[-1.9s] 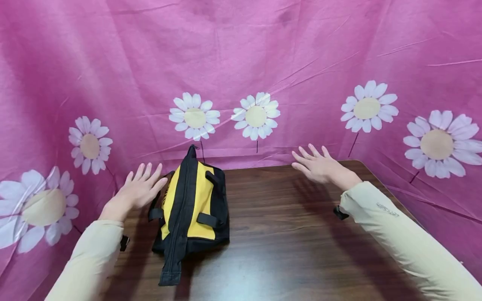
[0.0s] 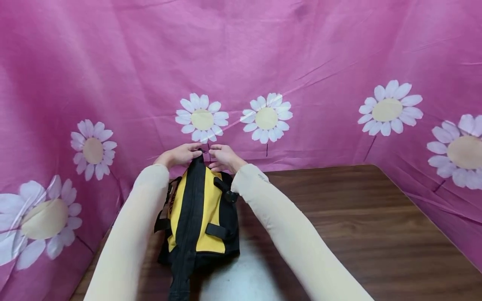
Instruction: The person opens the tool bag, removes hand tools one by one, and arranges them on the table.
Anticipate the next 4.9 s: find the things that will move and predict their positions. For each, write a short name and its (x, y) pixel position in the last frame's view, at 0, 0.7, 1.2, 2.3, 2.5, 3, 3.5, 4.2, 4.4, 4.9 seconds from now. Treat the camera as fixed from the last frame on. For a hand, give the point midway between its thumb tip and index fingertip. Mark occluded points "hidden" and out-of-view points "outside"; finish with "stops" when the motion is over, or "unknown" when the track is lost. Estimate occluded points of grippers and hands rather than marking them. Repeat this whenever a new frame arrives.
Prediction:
left hand: (204, 148) (202, 152) (201, 154) (196, 152) (196, 151) (194, 153) (195, 153) (193, 187) (191, 190) (180, 189)
right hand: (214, 148) (206, 155) (205, 156) (202, 159) (201, 164) (199, 185) (198, 217) (196, 217) (196, 218) (194, 255)

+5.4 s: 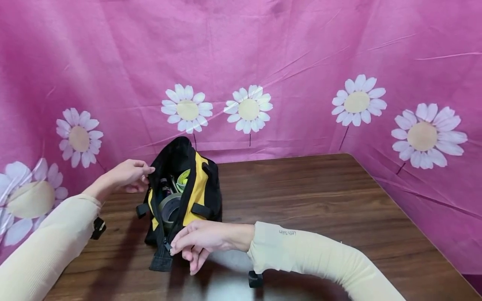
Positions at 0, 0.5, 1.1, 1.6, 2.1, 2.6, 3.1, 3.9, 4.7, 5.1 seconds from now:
left hand: (154, 175) (157, 177) (162, 174) (165, 180) (164, 183) (165, 182) (165, 184) (162, 187) (145, 182) (149, 186)
right hand: (175, 255) (174, 258) (179, 205) (186, 172) (180, 181) (184, 187) (189, 194) (199, 187) (222, 172) (219, 180)

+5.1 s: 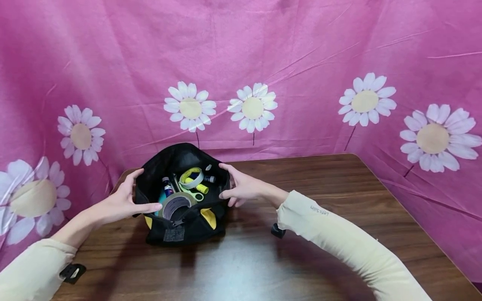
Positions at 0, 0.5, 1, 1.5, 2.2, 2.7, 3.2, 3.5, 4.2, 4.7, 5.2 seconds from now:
left hand: (151, 186) (150, 205) (149, 204) (159, 204) (163, 214) (161, 218) (161, 218) (159, 210) (153, 204) stops
right hand: (223, 181) (222, 193) (221, 196) (218, 188) (214, 200) (212, 209) (210, 210) (210, 211) (206, 212) (190, 192) (187, 186)

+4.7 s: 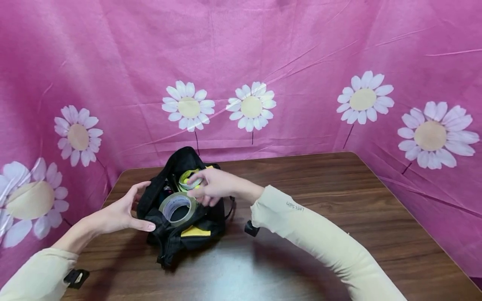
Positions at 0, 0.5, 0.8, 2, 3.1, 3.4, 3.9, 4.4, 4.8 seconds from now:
wide clear packing tape roll: (178, 210) (178, 210) (178, 210) (179, 210) (180, 206) (181, 204) (183, 196) (222, 171) (245, 168)
right hand: (190, 192) (187, 186) (191, 199) (193, 203) (191, 204) (192, 198) (201, 185) (239, 167) (260, 166)

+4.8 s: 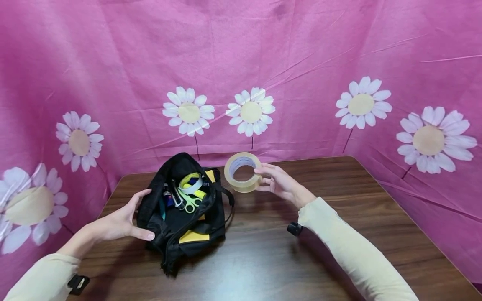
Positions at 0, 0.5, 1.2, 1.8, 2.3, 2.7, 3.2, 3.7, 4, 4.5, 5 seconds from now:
wide clear packing tape roll: (244, 172) (242, 181) (241, 184) stops
right hand: (259, 170) (255, 179) (254, 182) (254, 182) (255, 181) (258, 173) (222, 153) (179, 172) (179, 181) (190, 183) (195, 182)

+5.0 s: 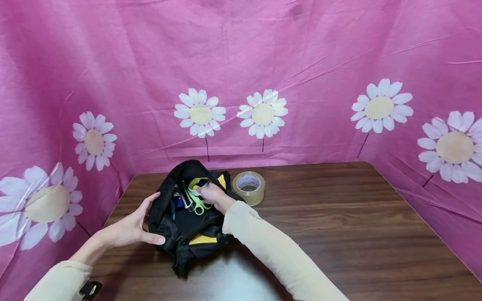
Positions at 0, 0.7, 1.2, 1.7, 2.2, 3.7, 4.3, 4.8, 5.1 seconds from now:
thin white tape roll with yellow core: (199, 187) (197, 187) (190, 193) (183, 198) (204, 196) (280, 182) (280, 188) (277, 189) (277, 189)
right hand: (205, 184) (204, 184) (194, 193) (188, 197) (214, 192) (294, 179) (293, 183) stops

